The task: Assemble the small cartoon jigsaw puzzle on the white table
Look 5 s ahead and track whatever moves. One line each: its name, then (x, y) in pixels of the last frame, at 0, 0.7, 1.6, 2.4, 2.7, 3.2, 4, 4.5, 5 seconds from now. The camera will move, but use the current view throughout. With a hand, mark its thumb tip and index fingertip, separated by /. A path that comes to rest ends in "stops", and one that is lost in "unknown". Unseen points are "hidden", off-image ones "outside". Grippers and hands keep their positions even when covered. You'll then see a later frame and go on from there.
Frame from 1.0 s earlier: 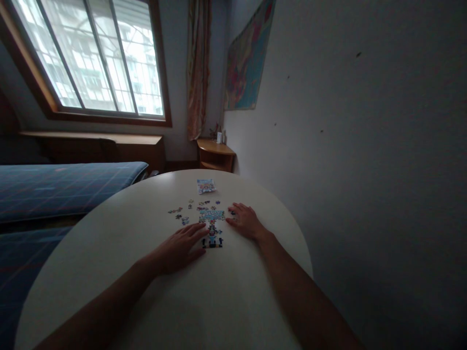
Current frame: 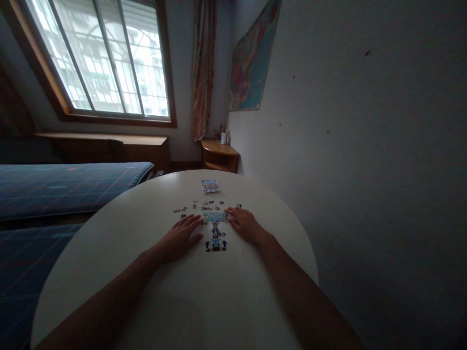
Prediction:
left hand: (202, 236)/(204, 221) (187, 222)/(188, 221) stops
right hand: (230, 220)/(225, 211) (242, 217)/(240, 211) (254, 222)/(255, 220) (255, 218)/(256, 219) (252, 221)/(253, 220) (252, 223)/(251, 222) (250, 219)/(251, 217) (248, 222)/(249, 220) (248, 223)/(247, 218)

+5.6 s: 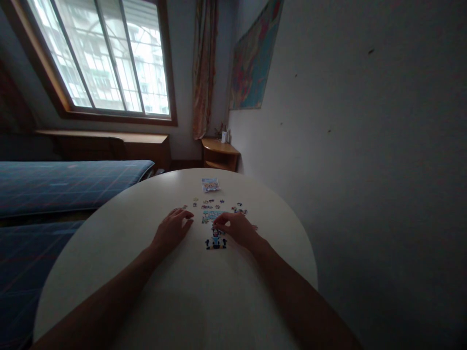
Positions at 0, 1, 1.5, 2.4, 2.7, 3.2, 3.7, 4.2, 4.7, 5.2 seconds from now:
multicolored jigsaw piece: (215, 226) (204, 224) (205, 226) (205, 228) (204, 230) (203, 234) stops
left hand: (191, 220)/(193, 219) (200, 221)/(201, 223) (200, 222)/(201, 224) (198, 229)/(204, 227) (198, 231)/(204, 230) (196, 225)/(200, 215) (197, 211)/(199, 201) (194, 212)/(195, 203) (195, 211)/(197, 202) (196, 213)/(194, 199)
right hand: (215, 227)/(213, 225) (205, 236)/(203, 221) (203, 244)/(203, 226) (204, 247)/(203, 226) (207, 250)/(203, 228) (209, 257)/(202, 232) (226, 223)/(225, 211) (228, 217)/(228, 207) (230, 213)/(229, 207) (233, 212)/(231, 207)

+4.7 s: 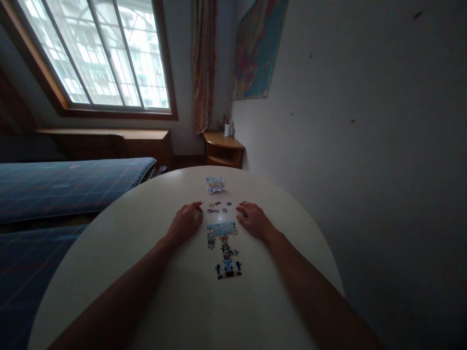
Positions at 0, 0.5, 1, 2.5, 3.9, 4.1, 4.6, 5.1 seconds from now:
light blue jigsaw piece: hidden hidden hidden (194, 227) (197, 229) (198, 228) (208, 226) (210, 228)
left hand: (200, 215)/(201, 204) (201, 216)/(198, 201) (200, 216)/(197, 202) (185, 219)/(183, 217) (192, 231)/(192, 228) (195, 230)/(196, 229) (205, 225)/(206, 226) (207, 227)/(208, 227)
right hand: (238, 216)/(236, 209) (241, 215)/(238, 209) (242, 218)/(240, 208) (244, 216)/(240, 211) (256, 219)/(254, 213) (253, 220)/(251, 214) (223, 242)/(217, 228) (218, 242)/(213, 228)

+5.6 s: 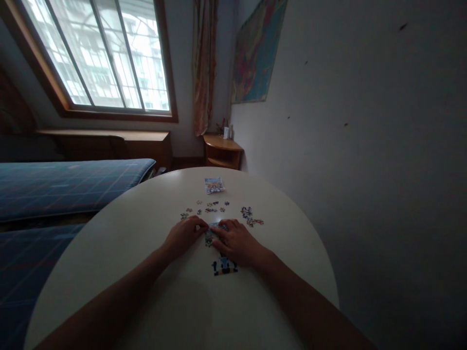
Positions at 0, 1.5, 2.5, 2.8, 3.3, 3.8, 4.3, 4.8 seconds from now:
dark patterned jigsaw piece: (183, 216) (183, 216) (183, 216) (181, 221) (182, 222) (184, 224) (187, 224) (199, 233)
left hand: (205, 227)/(207, 229) (188, 218)/(191, 215) (177, 220)/(179, 219) (181, 223)/(184, 218) (180, 223)/(181, 222) (182, 223)/(183, 223) (185, 220)/(187, 221) (198, 228)/(199, 231)
right hand: (213, 243)/(210, 227) (243, 225)/(239, 216) (250, 222)/(246, 215) stops

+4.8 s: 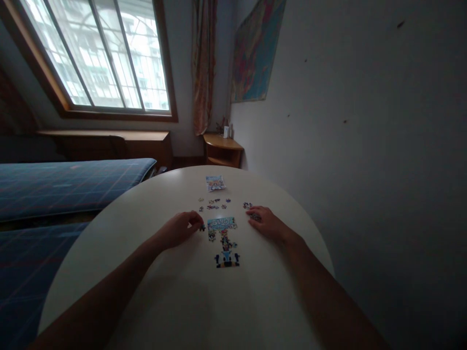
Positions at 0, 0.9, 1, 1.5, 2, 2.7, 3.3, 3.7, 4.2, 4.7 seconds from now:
dark patterned jigsaw piece: (202, 228) (219, 228) (220, 228) (243, 227) (246, 229) (250, 234) (250, 234) (250, 234) (250, 234) hidden
dark blue jigsaw piece: hidden hidden hidden hidden hidden (251, 217) (252, 216) (243, 217) (243, 226) (242, 226)
left hand: (200, 224)/(201, 227) (216, 230)/(216, 231) (216, 230)/(217, 232) (223, 261)/(230, 236) (223, 260)/(228, 237) (221, 256)/(228, 236) stops
right hand: (250, 221)/(246, 214) (222, 235)/(215, 227) (223, 234)/(217, 228) (245, 225)/(239, 223) (246, 228)/(246, 228) (254, 216)/(254, 217) (256, 215)/(254, 212) (245, 222)/(242, 215) (244, 222)/(245, 222) (244, 228)/(242, 223)

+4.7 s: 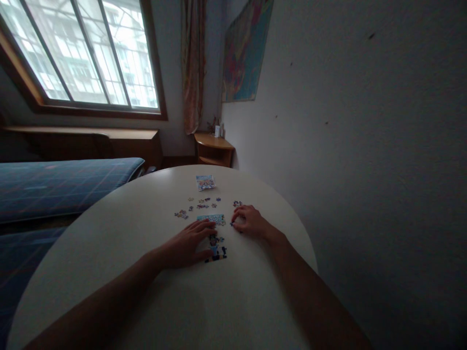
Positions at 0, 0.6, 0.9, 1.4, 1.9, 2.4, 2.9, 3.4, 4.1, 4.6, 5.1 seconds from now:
dark blue jigsaw piece: (232, 224) (231, 225) (231, 226) (231, 230) (230, 233) (226, 238) (220, 241) (219, 238) (219, 240) (218, 240) hidden
right hand: (235, 225)/(232, 221) (234, 227)/(232, 224) (235, 228)/(232, 225) (233, 233)/(231, 230) (232, 236)/(229, 232) (230, 241)/(227, 237) (224, 244)/(220, 243) (224, 241)/(216, 240) (220, 244)/(214, 236) stops

